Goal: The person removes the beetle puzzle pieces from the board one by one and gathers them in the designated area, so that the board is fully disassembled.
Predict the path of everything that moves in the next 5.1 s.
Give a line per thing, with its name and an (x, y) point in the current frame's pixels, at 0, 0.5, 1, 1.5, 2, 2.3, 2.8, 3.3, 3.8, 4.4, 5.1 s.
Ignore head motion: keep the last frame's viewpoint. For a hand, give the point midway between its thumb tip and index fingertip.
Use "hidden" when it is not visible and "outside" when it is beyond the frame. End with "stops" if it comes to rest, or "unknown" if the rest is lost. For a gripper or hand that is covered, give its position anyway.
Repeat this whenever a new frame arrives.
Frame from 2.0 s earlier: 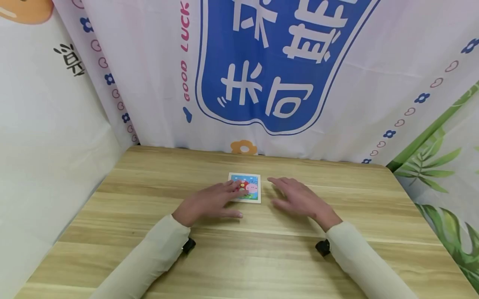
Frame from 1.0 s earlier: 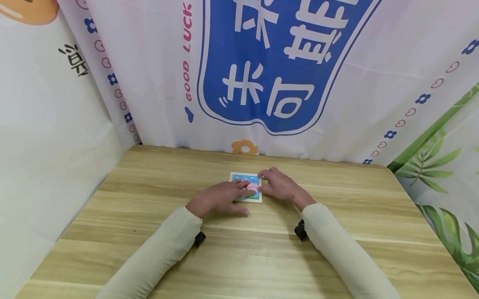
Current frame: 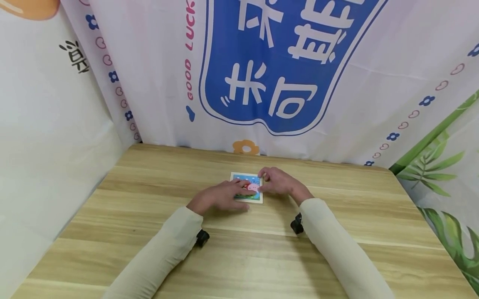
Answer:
blue corner puzzle piece: (256, 180) (256, 180) (256, 180) (256, 180) (256, 180) (256, 181) (256, 182) (257, 182) (259, 183) (287, 187) (320, 195)
right hand: (251, 184) (252, 185) (251, 186) (251, 185) (252, 185) (252, 184) (252, 182) (254, 180) (256, 179) (284, 181) (318, 191)

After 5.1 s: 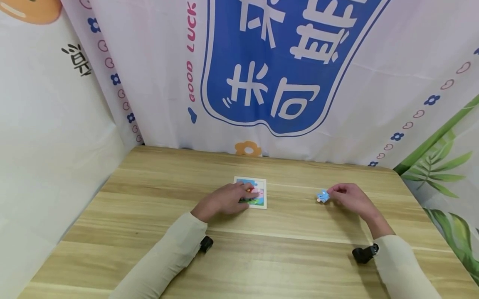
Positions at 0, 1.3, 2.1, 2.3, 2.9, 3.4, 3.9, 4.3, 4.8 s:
right hand: (321, 192) (325, 193) (309, 185) (295, 184) (260, 187) (252, 187) (252, 186) (251, 183) (249, 182)

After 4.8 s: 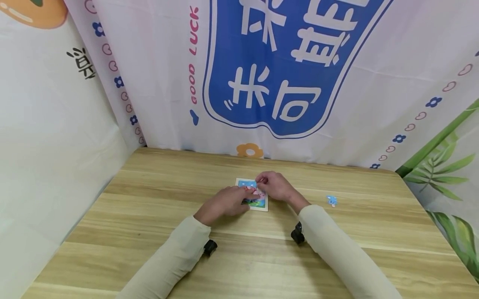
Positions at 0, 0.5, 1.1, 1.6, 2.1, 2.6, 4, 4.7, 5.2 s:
blue edge puzzle piece: (252, 184) (252, 184) (252, 184) (252, 184) (254, 179) (271, 185) (307, 195) stops
right hand: (250, 184) (249, 183) (249, 182) (249, 182) (253, 176) (269, 180) (303, 191) stops

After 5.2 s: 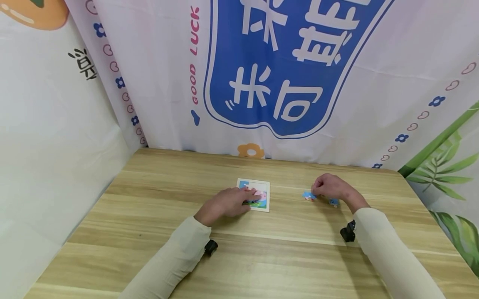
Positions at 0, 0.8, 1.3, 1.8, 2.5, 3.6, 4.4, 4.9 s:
blue corner puzzle piece with red and yellow tab: (244, 184) (244, 184) (244, 184) (244, 184) (244, 185) (256, 182) (284, 194) (285, 193)
right hand: (306, 192) (275, 183) (250, 185) (243, 189) (242, 188) (254, 184) (281, 197) (282, 197)

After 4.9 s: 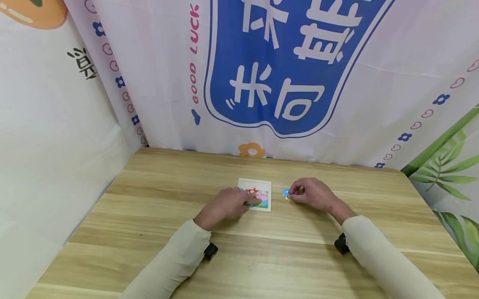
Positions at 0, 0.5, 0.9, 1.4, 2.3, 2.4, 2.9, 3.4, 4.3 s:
pink puzzle piece: (263, 195) (263, 195) (263, 195) (263, 195) (262, 195) (263, 194) (281, 194) (315, 203) (339, 216)
right hand: (284, 197) (283, 196) (267, 194) (259, 196) (261, 191) (262, 190) (278, 189) (313, 198) (335, 210)

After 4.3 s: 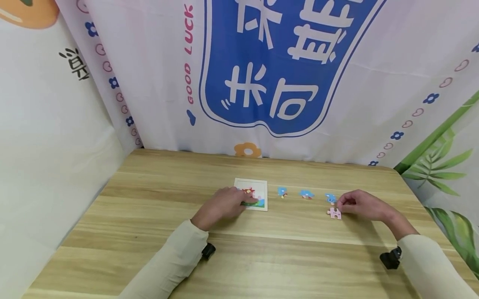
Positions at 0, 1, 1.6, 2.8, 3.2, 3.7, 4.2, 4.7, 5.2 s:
right hand: (330, 208) (329, 206) (290, 198) (249, 195) (249, 195) (249, 196) (249, 193) (249, 189) (254, 186)

